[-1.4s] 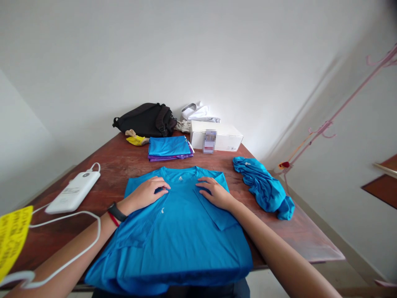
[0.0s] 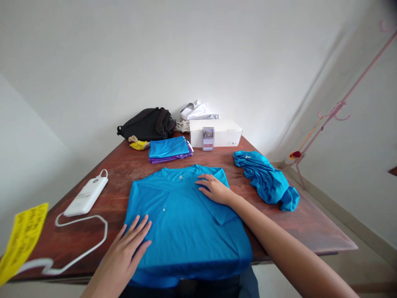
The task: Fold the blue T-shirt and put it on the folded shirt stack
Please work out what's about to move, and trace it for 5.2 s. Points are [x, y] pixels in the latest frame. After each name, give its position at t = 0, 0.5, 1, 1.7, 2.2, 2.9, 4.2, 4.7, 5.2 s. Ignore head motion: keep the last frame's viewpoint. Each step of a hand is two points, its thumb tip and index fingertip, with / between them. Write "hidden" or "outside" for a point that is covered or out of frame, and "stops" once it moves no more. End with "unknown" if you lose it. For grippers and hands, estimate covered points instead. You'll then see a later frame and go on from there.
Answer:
left hand: [150, 247]/[154, 222] [155, 258]/[158, 226] [167, 222]/[163, 201] [149, 220]/[147, 200] [151, 221]/[148, 202] [158, 197]/[158, 182] [152, 191]/[151, 183] [146, 190]/[151, 189] [147, 191]/[152, 190]
right hand: [200, 189]/[194, 184] [199, 190]/[194, 184] [199, 191]/[195, 184] [199, 192]/[194, 185] [199, 191]/[194, 185] [204, 184]/[204, 175] [208, 186]/[208, 178] [239, 211]/[254, 228] [246, 246]/[257, 261]

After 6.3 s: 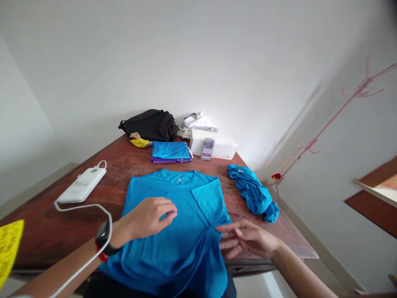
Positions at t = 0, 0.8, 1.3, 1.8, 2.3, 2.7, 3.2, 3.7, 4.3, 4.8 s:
left hand: [177, 216]/[177, 220] [200, 244]/[200, 246] [205, 241]/[197, 247] [197, 227]/[197, 218] [195, 237]/[192, 207] [196, 233]/[197, 210] [197, 232]/[207, 226] [196, 234]/[200, 226] [190, 211]/[188, 225] [188, 211]/[187, 224]
right hand: [236, 233]/[218, 231] [215, 242]/[213, 248] [215, 284]/[206, 271] [211, 216]/[203, 207] [202, 231]/[196, 203] [204, 237]/[198, 214] [198, 233]/[190, 221] [202, 213]/[199, 215] [195, 223]/[192, 205] [192, 240]/[189, 206]

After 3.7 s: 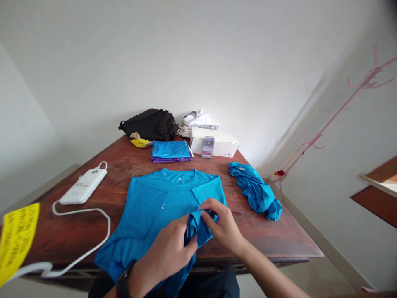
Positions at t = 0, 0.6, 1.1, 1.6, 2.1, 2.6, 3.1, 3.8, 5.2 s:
blue T-shirt with white print: [167, 226] [167, 227] [167, 227] [168, 227] [168, 228] [168, 227] [168, 227] [168, 226] [177, 235]
left hand: [197, 234]/[200, 226] [189, 211]/[188, 225] [187, 210]/[187, 224] unknown
right hand: [202, 212]/[199, 215] [195, 222]/[191, 204] [193, 240]/[189, 205] [200, 226]/[195, 221] [205, 219]/[203, 221] [191, 238]/[196, 221] [210, 238]/[206, 239] [211, 234]/[210, 233] [297, 205]/[295, 204]

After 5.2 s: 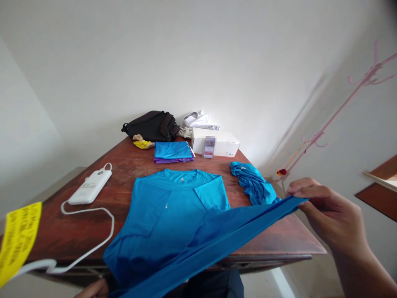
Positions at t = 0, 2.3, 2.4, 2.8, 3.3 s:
blue T-shirt with white print: [181, 232] [191, 227] [190, 226] [191, 222] [184, 211]
right hand: [295, 201]/[294, 199] [266, 191]/[265, 186] [268, 188]/[267, 183] [276, 190]/[275, 186] [231, 169]/[231, 168]

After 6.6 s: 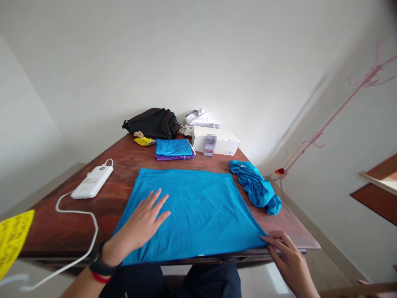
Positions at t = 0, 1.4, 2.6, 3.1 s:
blue T-shirt with white print: [186, 214] [186, 214] [190, 231] hidden
left hand: [167, 216]/[169, 197] [100, 262]/[118, 245] [89, 256]/[107, 233] unknown
right hand: [268, 244]/[261, 238] [270, 253]/[262, 242] [305, 233]/[301, 225] unknown

